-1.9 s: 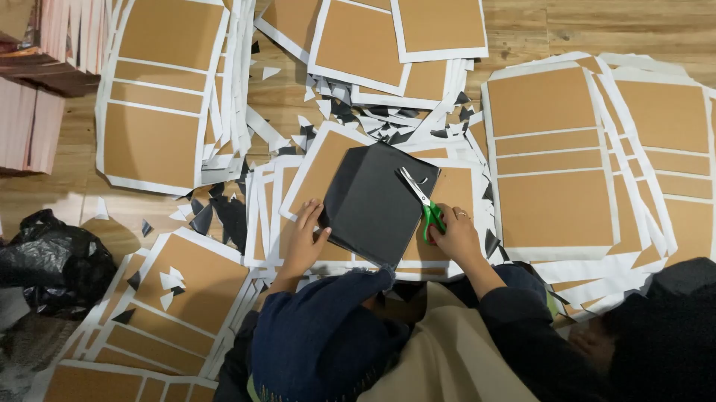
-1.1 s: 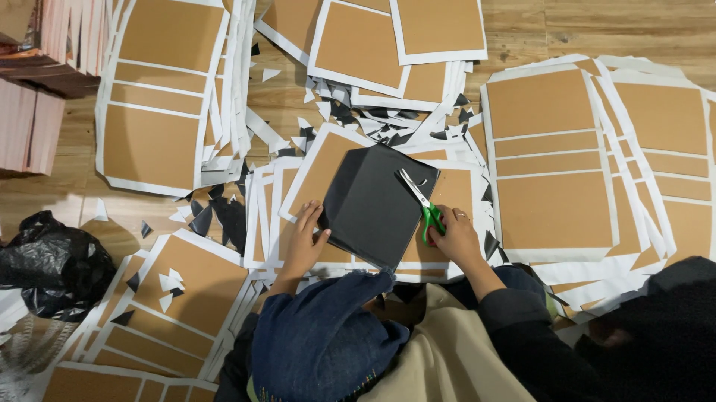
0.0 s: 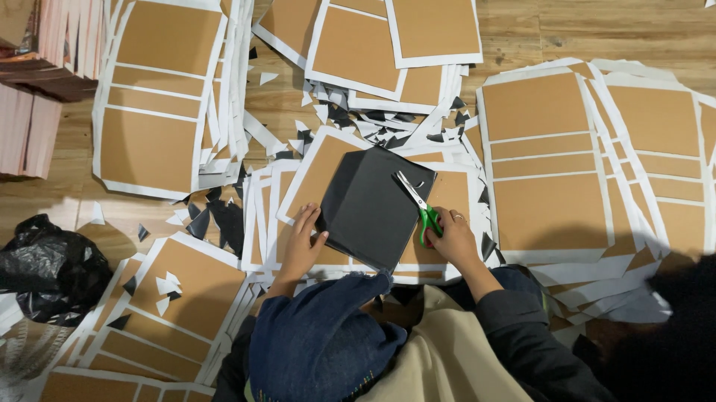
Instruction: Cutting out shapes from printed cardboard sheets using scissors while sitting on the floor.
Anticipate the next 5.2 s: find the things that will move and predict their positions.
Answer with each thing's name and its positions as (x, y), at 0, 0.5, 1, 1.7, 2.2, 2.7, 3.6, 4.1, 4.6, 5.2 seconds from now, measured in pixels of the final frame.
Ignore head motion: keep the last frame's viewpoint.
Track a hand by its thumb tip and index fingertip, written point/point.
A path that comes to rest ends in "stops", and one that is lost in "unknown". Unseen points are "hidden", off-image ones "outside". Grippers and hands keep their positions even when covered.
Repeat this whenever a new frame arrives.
green-handled scissors: (423, 209) (424, 210) (428, 212) (413, 215) (430, 223) (449, 225) (448, 230) (444, 229) (435, 223) (446, 199)
black-backed cardboard sheet: (360, 198) (361, 199) (365, 202) (362, 198) (342, 177) (353, 221) (352, 222) (353, 223) (355, 221) (379, 160)
left hand: (326, 231)/(320, 209) (327, 232)/(318, 210) (329, 232)/(315, 220) (315, 218)/(296, 217) (298, 204)/(278, 195) (303, 204)/(299, 188) (303, 205)/(301, 189) (306, 208)/(301, 191) (305, 208)/(300, 193) (272, 195)/(257, 182)
right hand: (428, 233)/(435, 212) (428, 231)/(434, 211) (432, 234)/(441, 224) (414, 230)/(421, 208) (414, 236)/(430, 205) (449, 257)/(439, 223) (446, 258)/(438, 234) (438, 255)/(439, 240) (422, 240)/(427, 226) (415, 188)/(420, 181)

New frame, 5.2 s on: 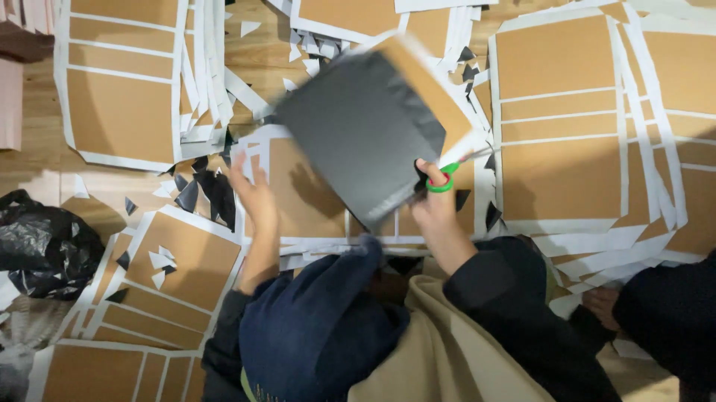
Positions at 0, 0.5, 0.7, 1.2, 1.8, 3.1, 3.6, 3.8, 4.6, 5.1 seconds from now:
green-handled scissors: (447, 172) (401, 194) (435, 184) (442, 186) (442, 184) (565, 181) outside (713, 258) (468, 193) (477, 191)
black-backed cardboard sheet: (375, 128) (309, 113) (287, 125) (312, 149) (317, 154) (393, 138) (575, 96) (595, 117) (597, 107) (597, 107)
black-backed cardboard sheet: (358, 195) (358, 195) (358, 195) (358, 195) (358, 195) (358, 195) (358, 195) (358, 195) (358, 195) (385, 222)
left hand: (260, 167)/(242, 154) (307, 171)/(308, 173) (260, 194)/(256, 177) (265, 206)/(262, 181) (272, 210)/(267, 184) (301, 184)/(296, 177) (282, 166)/(277, 150) (270, 187)/(268, 178) (296, 211)/(282, 192) (275, 207)/(254, 202)
right hand: (414, 161)/(420, 152) (381, 198)/(381, 194) (423, 207)/(420, 190) (434, 218)/(424, 189) (429, 210)/(428, 189) (514, 190)/(526, 190) (689, 211)/(688, 221) outside (458, 212)/(481, 189) (466, 204)/(484, 186)

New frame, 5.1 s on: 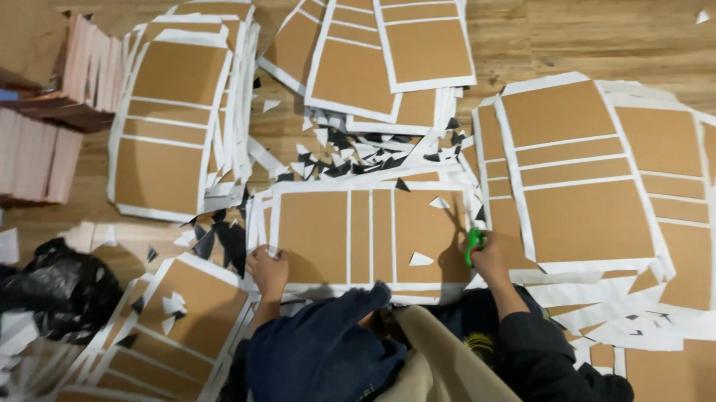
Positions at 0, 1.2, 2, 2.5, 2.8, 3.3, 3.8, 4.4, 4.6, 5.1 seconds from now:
green-handled scissors: (473, 237) (494, 223) (451, 202) (477, 199) (468, 212) (465, 227) (457, 228) (462, 232) (465, 220) (464, 239)
black-backed cardboard sheet: (371, 237) (365, 258) outside (361, 94) (360, 135) (360, 178) (363, 181) (357, 185) (359, 184) (388, 155)
left hand: (285, 251)/(266, 246) (296, 250)/(294, 243) (358, 194)/(350, 177) (306, 171)/(307, 171) (297, 180)/(298, 184) (296, 196)/(294, 203) (300, 210)/(301, 216) (309, 208)/(309, 212) (315, 210)/(313, 212) (293, 205)/(276, 195)
right hand: (463, 249)/(479, 233) (472, 237)/(485, 223) (431, 221)/(439, 191) (472, 223)/(459, 203) (461, 244)/(456, 219) (459, 261)/(455, 235) (445, 257)/(447, 238) (452, 256)/(451, 233) (450, 246)/(453, 225) (441, 226)/(445, 224)

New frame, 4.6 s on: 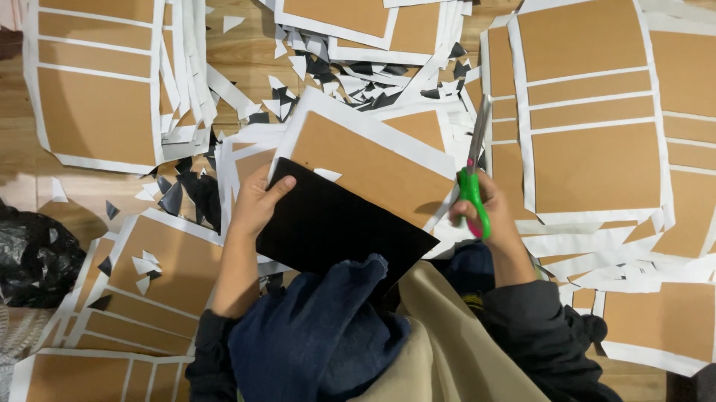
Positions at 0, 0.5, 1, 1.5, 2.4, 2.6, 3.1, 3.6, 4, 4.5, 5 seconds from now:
green-handled scissors: (470, 181) (467, 201) (423, 206) (443, 206) (448, 197) (449, 187) (479, 179) (493, 179) (406, 214) (457, 206) (453, 205)
black-backed cardboard sheet: (358, 190) (402, 145) (338, 121) (297, 132) (327, 147) (355, 177) (386, 178) (363, 161) (338, 142) (348, 194) (342, 194)
left hand: (296, 172)/(294, 174) (269, 163)/(247, 151) (329, 176)/(332, 165) (266, 201)/(272, 173) (294, 212)/(303, 191) (341, 233)/(349, 238) (339, 223)/(343, 214) (280, 183)/(284, 177) (298, 181)/(277, 167) (270, 163)/(269, 151) (265, 164)/(266, 153)
right hand: (453, 212)/(455, 186) (442, 186)/(445, 184) (399, 213)/(396, 204) (431, 241)/(422, 207) (427, 204)/(432, 207) (411, 191)/(427, 183) (446, 190)/(463, 181) (459, 184)/(454, 169) (388, 221)/(395, 191) (453, 242)/(445, 205) (447, 243)/(442, 214)

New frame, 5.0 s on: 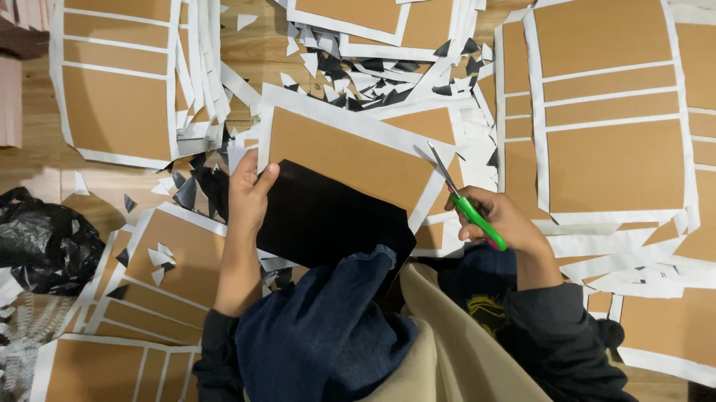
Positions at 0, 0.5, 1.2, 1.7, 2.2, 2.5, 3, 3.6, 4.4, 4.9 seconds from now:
green-handled scissors: (462, 202) (455, 201) (478, 184) (422, 191) (460, 196) (461, 196) (457, 194) (457, 195) (460, 193) (459, 202)
black-backed cardboard sheet: (350, 190) (355, 193) (388, 185) (339, 116) (306, 125) (310, 129) (307, 130) (318, 142) (339, 160) (339, 163)
left hand: (274, 159)/(275, 148) (279, 164)/(279, 150) (284, 164)/(275, 141) (345, 171)/(363, 185) (270, 198)/(262, 160) (274, 204)/(265, 164) (275, 205)/(267, 169) (281, 205)/(279, 171) (300, 208)/(305, 186) (301, 211)/(306, 189)
right hand: (455, 241)/(451, 211) (444, 242)/(440, 205) (442, 185)/(449, 171) (390, 198)/(398, 185) (451, 230)/(435, 193) (451, 232)/(440, 198) (444, 227)/(442, 202) (441, 222)/(441, 203) (441, 209)/(441, 209) (444, 222)/(439, 206)

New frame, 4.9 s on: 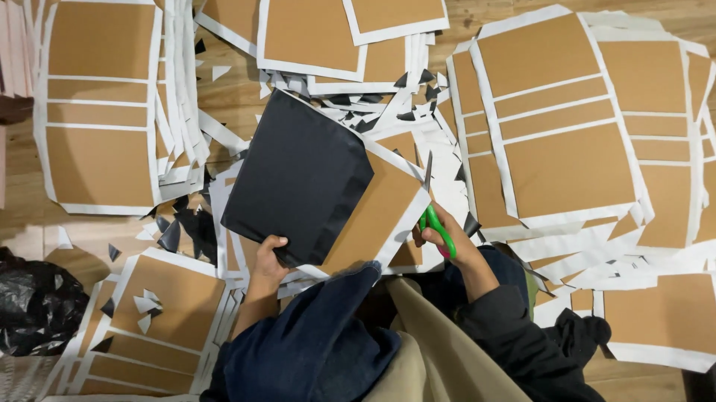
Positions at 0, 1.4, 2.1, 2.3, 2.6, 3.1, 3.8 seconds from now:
green-handled scissors: (430, 213) (496, 190) (542, 198) (450, 187) (455, 188) (440, 198) (457, 192)
black-backed cardboard sheet: (319, 190) (371, 158) (525, 138) stops
black-backed cardboard sheet: (387, 233) (387, 233) (327, 205) (332, 206) (321, 207) (355, 196) (371, 182)
left hand: (286, 239)/(290, 218) (300, 209)/(292, 214) (245, 239)/(228, 239) (245, 241)/(233, 243) (230, 221)/(231, 217) (311, 208)/(285, 196) (319, 201)/(285, 181)
right hand: (418, 233)/(413, 219) (466, 208)/(476, 197) (517, 190)/(542, 182) (432, 197)/(456, 179) (437, 205)/(460, 186) (418, 212)/(444, 194) (440, 205)/(449, 179)

